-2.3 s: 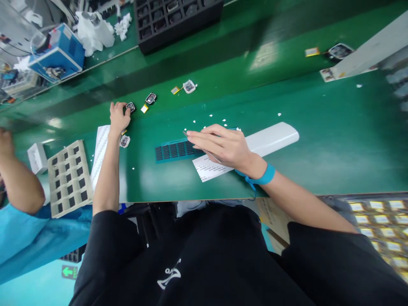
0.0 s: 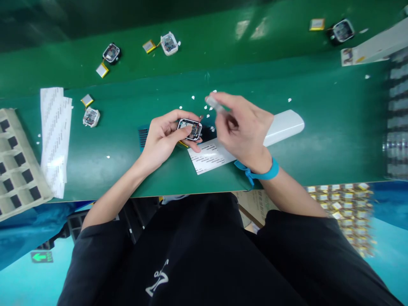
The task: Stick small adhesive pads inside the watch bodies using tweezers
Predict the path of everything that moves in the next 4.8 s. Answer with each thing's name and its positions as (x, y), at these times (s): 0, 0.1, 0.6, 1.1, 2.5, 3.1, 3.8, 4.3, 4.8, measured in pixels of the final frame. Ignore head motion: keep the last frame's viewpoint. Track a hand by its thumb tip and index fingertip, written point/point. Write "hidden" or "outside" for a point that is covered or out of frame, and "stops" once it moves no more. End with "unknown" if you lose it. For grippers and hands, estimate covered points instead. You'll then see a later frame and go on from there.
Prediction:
metal tweezers: (215, 105) (218, 106) (196, 139) (210, 126) (259, 142) (260, 143) (259, 132) (256, 132) (270, 132)
black watch body with battery: (189, 129) (189, 129) (190, 131) (190, 137) (218, 163) (217, 162) (211, 143) (212, 144) (209, 147)
left hand: (198, 129)/(199, 123) (199, 129)/(197, 123) (199, 132)/(189, 124) (199, 131)/(188, 135) (219, 164)/(217, 162) (219, 165)/(215, 163) (216, 153)/(221, 134) (215, 155)/(222, 133) (207, 147)/(219, 139)
right hand: (221, 112)/(204, 103) (219, 112)/(203, 101) (211, 129)/(191, 121) (198, 126)/(192, 129) (242, 143)/(237, 157) (243, 142)/(232, 150) (247, 127)/(232, 135) (241, 127)/(228, 136) (266, 124)/(243, 131)

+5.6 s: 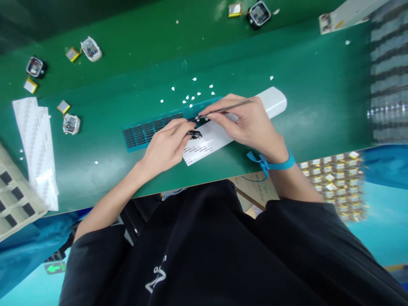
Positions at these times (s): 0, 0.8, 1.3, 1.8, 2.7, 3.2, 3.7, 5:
metal tweezers: (226, 108) (230, 81) (211, 125) (192, 132) (183, 130) (181, 130) (181, 133) (181, 129)
black watch body with battery: (194, 134) (205, 152) (160, 102) (158, 108) (158, 109) (153, 110) (154, 110) (154, 102)
left hand: (187, 135)/(196, 131) (190, 140)/(202, 140) (158, 102)/(155, 111) (158, 108)/(151, 113) (158, 110)/(153, 119) (155, 107)/(149, 115) (154, 109)/(148, 116) (159, 103)/(146, 94)
right hand: (205, 116)/(197, 121) (205, 81)/(191, 76) (190, 117)/(179, 113) (181, 131)/(168, 126) (179, 132)/(167, 134) (179, 132)/(166, 135) (178, 134)/(167, 138) (181, 127)/(162, 126)

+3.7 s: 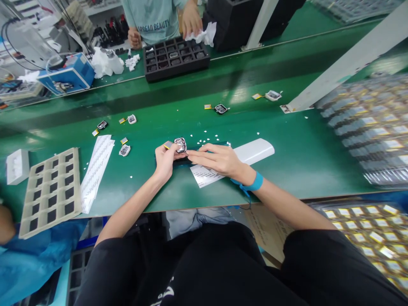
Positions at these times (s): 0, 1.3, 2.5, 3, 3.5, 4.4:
metal tweezers: (198, 159) (198, 155) (199, 141) hidden hidden (195, 147)
black watch body with battery: (180, 145) (181, 141) (129, 122) stops
white watch body with battery: (132, 120) (132, 120) hidden (149, 117) (159, 136) (176, 148)
left hand: (181, 144)/(177, 147) (185, 140)/(177, 136) unknown
right hand: (195, 160)/(187, 162) (198, 155)/(186, 151) (206, 148)/(194, 145) unknown

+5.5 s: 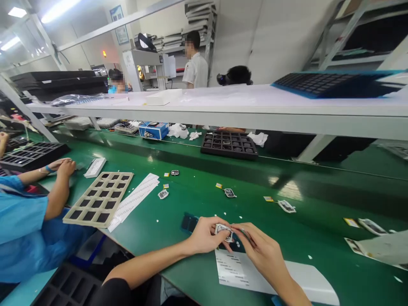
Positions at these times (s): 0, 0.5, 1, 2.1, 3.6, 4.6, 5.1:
metal tweezers: (245, 235) (255, 251) (253, 257) (255, 244) (299, 285) (270, 246) (271, 246)
white watch body with battery: (223, 232) (229, 240) (226, 237) (231, 245) (236, 273) (238, 249) (238, 248)
left hand: (236, 232)/(231, 232) (237, 238)/(239, 238) (232, 239)/(230, 231) (232, 249)/(234, 242) (240, 275)/(246, 279) (247, 264)/(247, 245) (244, 259)/(248, 245)
right hand: (237, 229)/(230, 229) (250, 244)/(241, 235) (248, 255)/(237, 238) (233, 240)/(235, 248) (291, 279)/(282, 277) (257, 236)/(253, 246) (256, 237)/(252, 248)

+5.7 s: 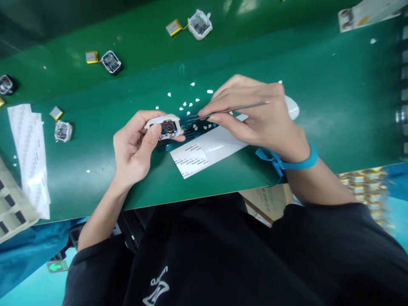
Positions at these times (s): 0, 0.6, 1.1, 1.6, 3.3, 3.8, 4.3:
metal tweezers: (229, 110) (219, 120) (230, 116) (191, 136) (201, 150) (226, 163) (207, 136)
white watch body with battery: (165, 128) (183, 139) (188, 145) (144, 114) hidden (80, 68) (80, 68)
black watch body with battery: (111, 62) (111, 62) (111, 62) (111, 62) hidden (74, 80) (185, 135)
left hand: (163, 126)/(174, 119) (180, 141)/(190, 138) (183, 145)/(194, 143) (154, 112)/(149, 118) unknown
right hand: (207, 116)/(199, 124) (204, 126)/(194, 130) (213, 116)/(197, 115) (200, 138)/(185, 140) (190, 140)/(177, 140) (204, 158)/(188, 154) (195, 134)/(190, 129)

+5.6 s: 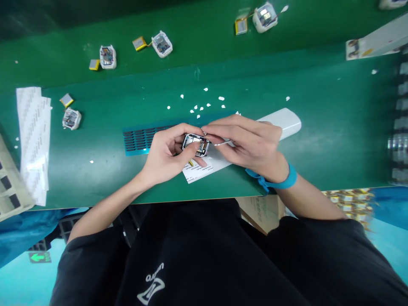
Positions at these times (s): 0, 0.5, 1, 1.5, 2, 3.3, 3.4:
metal tweezers: (221, 143) (225, 147) (235, 118) (213, 150) (220, 138) (245, 133) (245, 134)
black watch body with battery: (196, 144) (194, 143) (192, 140) (192, 140) (193, 142) (196, 164) (196, 164)
left hand: (207, 145)/(205, 139) (199, 143)/(207, 137) (202, 140)/(202, 133) (202, 138)/(190, 131) (201, 139)/(190, 141) (187, 162)/(199, 163) (188, 162)/(199, 163)
right hand: (209, 135)/(200, 133) (219, 134)/(198, 132) (228, 119)/(208, 105) (217, 132)/(197, 132) (209, 138)/(194, 134) (222, 135)/(214, 146) (221, 136)/(213, 147)

